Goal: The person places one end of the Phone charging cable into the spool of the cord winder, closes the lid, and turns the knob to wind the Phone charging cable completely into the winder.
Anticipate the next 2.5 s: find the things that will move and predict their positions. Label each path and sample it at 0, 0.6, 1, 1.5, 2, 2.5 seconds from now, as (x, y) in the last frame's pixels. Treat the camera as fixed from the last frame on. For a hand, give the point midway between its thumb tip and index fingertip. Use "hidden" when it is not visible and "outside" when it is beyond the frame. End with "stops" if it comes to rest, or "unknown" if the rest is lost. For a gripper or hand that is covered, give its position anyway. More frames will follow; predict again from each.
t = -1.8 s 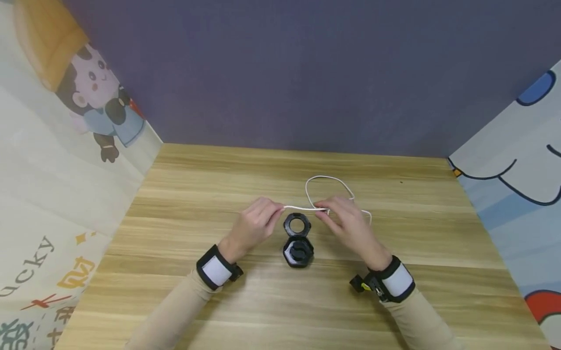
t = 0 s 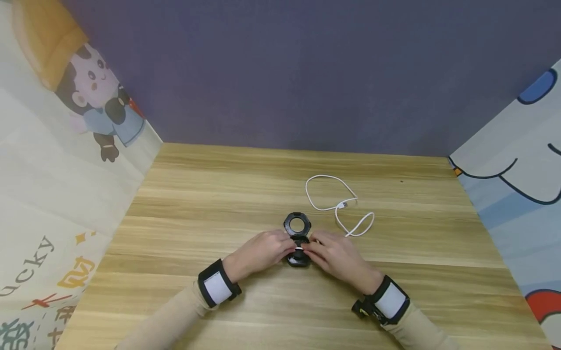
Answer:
white charging cable: (342, 222) (349, 225) (355, 238) stops

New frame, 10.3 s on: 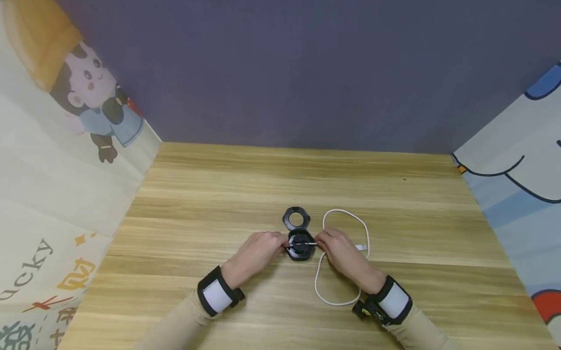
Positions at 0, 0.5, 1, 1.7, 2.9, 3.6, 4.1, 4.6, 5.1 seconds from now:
white charging cable: (320, 262) (320, 263) (321, 262) (320, 260) (327, 250) stops
right hand: (318, 244) (319, 244) (320, 244) (317, 244) (298, 208) (297, 210) (295, 206) (295, 203) (297, 212)

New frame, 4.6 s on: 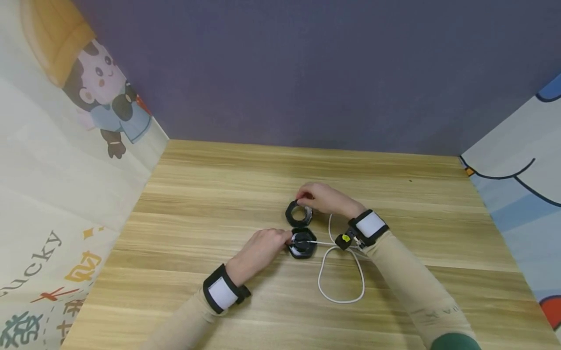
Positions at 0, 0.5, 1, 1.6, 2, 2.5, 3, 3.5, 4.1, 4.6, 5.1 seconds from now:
white charging cable: (331, 249) (334, 248) (333, 247) (324, 261) (322, 268) (319, 271) stops
right hand: (299, 202) (302, 211) (304, 225) (308, 244) (308, 251) (308, 255) stops

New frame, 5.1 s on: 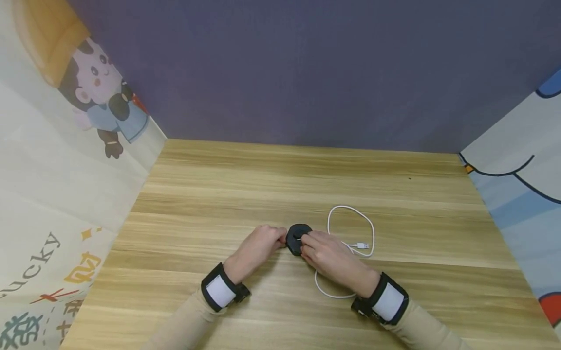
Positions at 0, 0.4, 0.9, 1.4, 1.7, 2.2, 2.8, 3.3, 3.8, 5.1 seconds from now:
white charging cable: (316, 271) (317, 271) (317, 271) (317, 270) (317, 270) (317, 270) (315, 268) (317, 264) (321, 247) (342, 223)
black hexagonal cord winder: (300, 239) (300, 239) (300, 239) (299, 239) (300, 239) (301, 239) (301, 239) (305, 235) (315, 215) (324, 178)
left hand: (288, 247) (289, 247) (288, 247) (288, 247) (288, 247) (289, 248) (289, 248) (293, 247) (303, 226) (312, 185)
right hand: (306, 257) (306, 257) (306, 256) (305, 256) (302, 250) (303, 243) (304, 241) (307, 236) (319, 217) (329, 180)

